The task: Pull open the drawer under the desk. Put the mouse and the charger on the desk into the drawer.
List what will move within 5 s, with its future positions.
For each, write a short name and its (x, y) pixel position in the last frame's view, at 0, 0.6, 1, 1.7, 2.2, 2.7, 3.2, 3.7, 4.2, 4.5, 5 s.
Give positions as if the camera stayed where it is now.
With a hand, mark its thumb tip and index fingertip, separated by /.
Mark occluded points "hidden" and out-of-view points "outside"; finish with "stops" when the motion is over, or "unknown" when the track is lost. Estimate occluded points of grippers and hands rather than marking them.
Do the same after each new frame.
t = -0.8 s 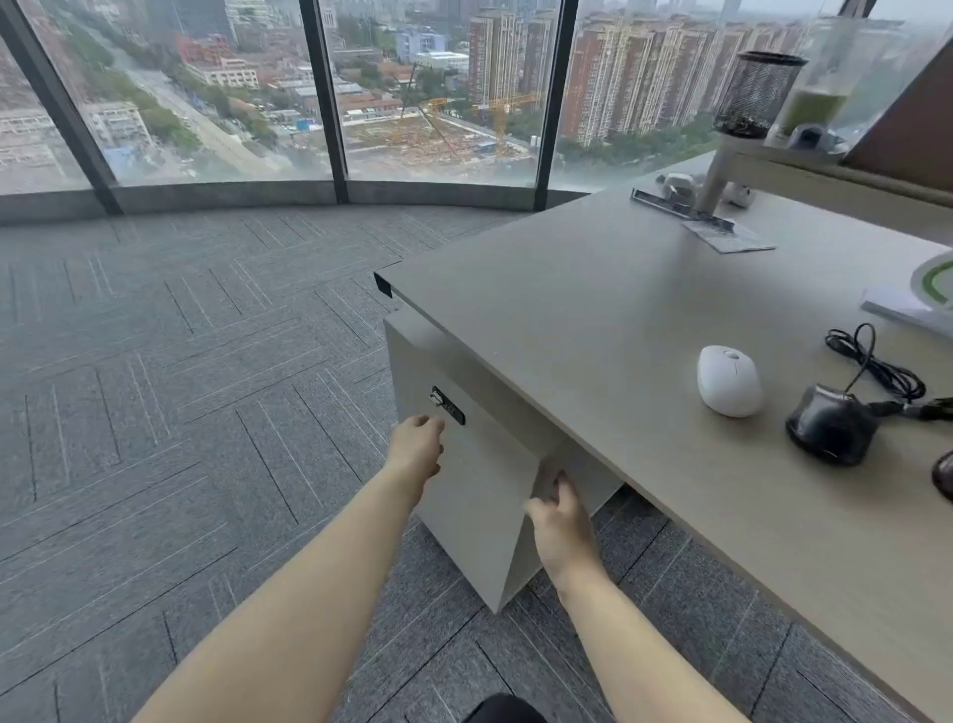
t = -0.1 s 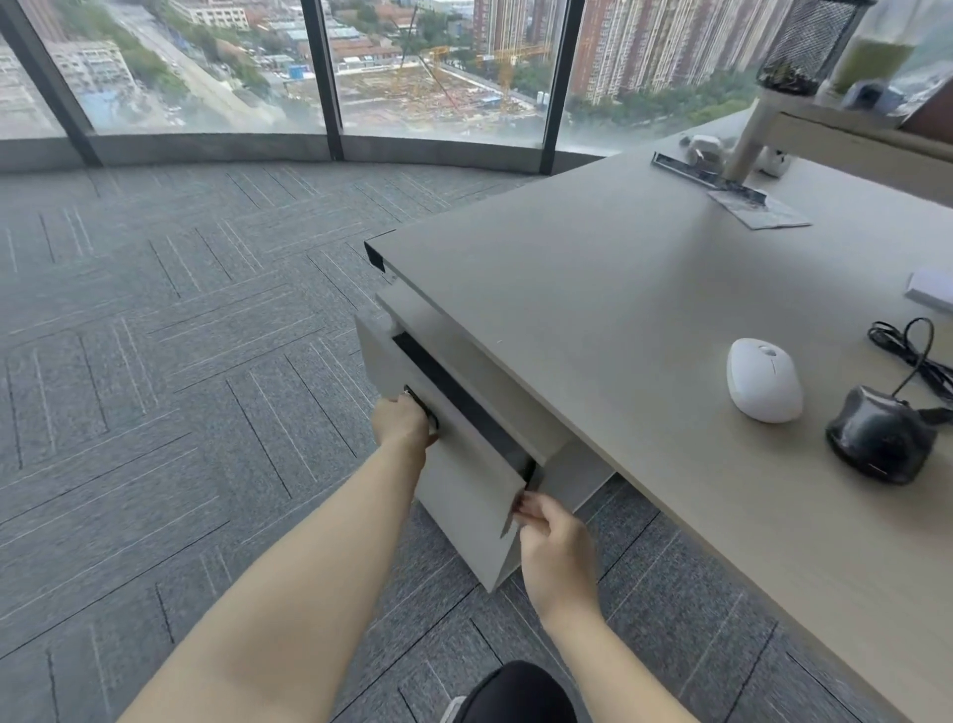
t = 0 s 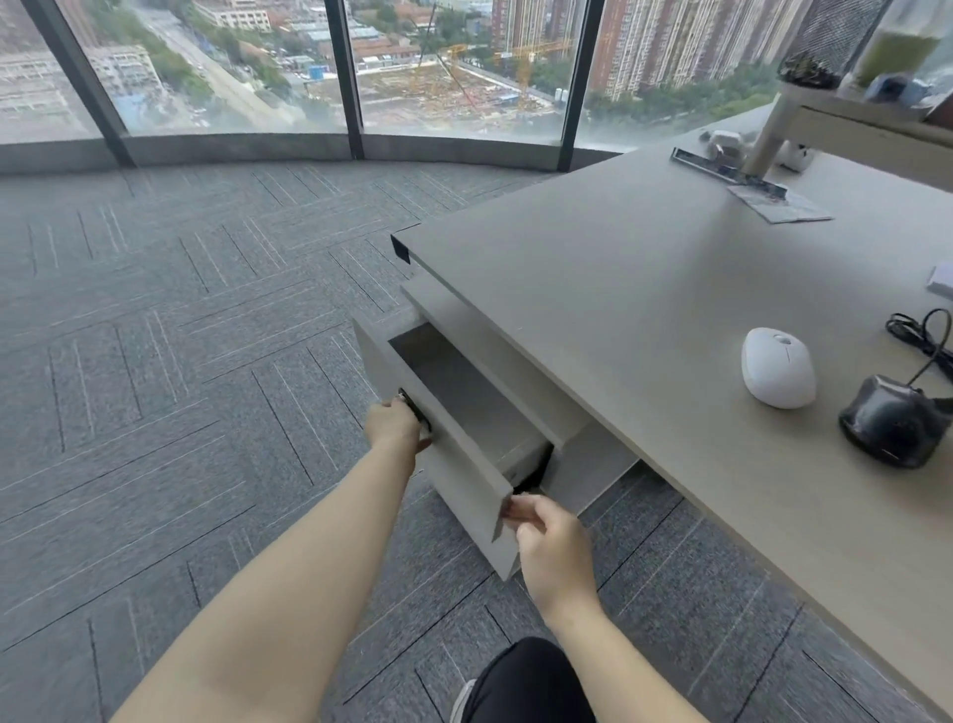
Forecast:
beige desk drawer: (451, 413) (375, 487) (365, 471) stops
white wireless mouse: (779, 368) (779, 368) (779, 368) (789, 352) (627, 280) (329, 351) (357, 437) (361, 445) (364, 453) stops
black wired mouse: (893, 422) (893, 422) (893, 422) (890, 411) (842, 309) (506, 322) (431, 436) (443, 457) (453, 452) stops
left hand: (398, 402)/(407, 406) (215, 510)/(238, 505) (174, 489)/(189, 470) (822, 387)/(814, 350) (651, 301)/(610, 260) (352, 362)/(312, 332) (369, 447)/(346, 419) (358, 408)/(352, 397) (765, 379)/(760, 350) outside outside
right hand: (526, 529)/(496, 506) (338, 688)/(289, 687) (401, 609)/(369, 595) (859, 406)/(855, 385) (837, 328)/(851, 276) (498, 322)/(492, 280) (427, 446)/(414, 428) (437, 424)/(423, 411) (886, 406)/(852, 384) outside outside

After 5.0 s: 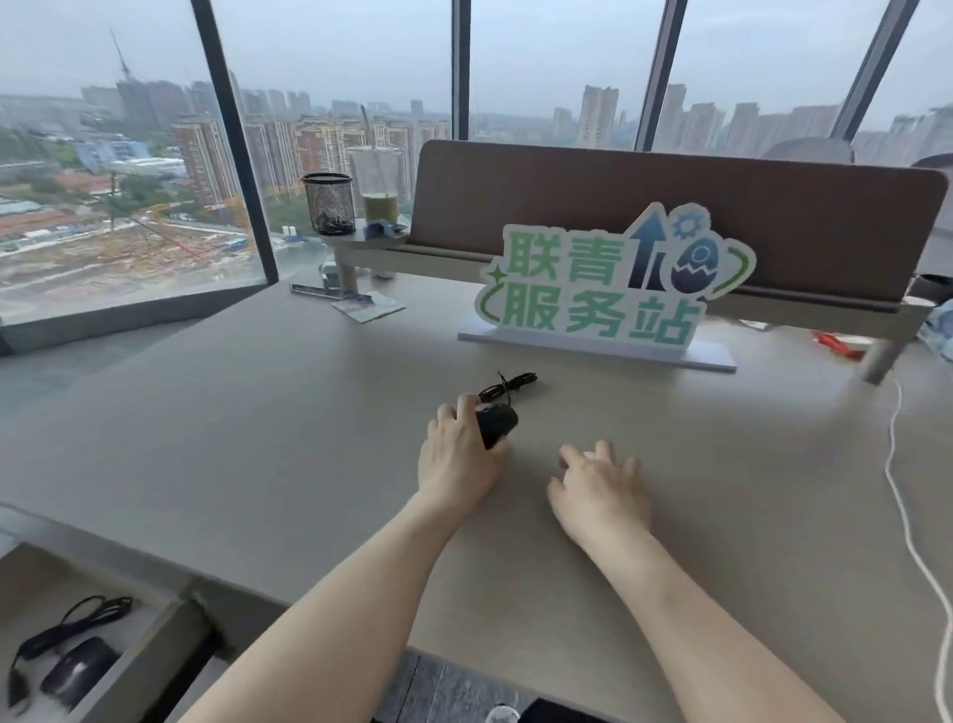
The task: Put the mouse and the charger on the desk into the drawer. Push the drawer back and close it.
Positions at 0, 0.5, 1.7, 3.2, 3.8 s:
beige desk drawer: (82, 641) (82, 641) (82, 641) outside outside
black wired mouse: (490, 425) (124, 393) outside (78, 642) hidden
pale pinkish-white wireless mouse: (400, 486) (246, 477) hidden (139, 596) hidden
left hand: (501, 438)/(476, 402) (106, 415)/(35, 376) outside outside (103, 616)/(107, 577)
right hand: (557, 475)/(565, 460) (247, 491)/(252, 424) outside outside (171, 620)/(229, 598)

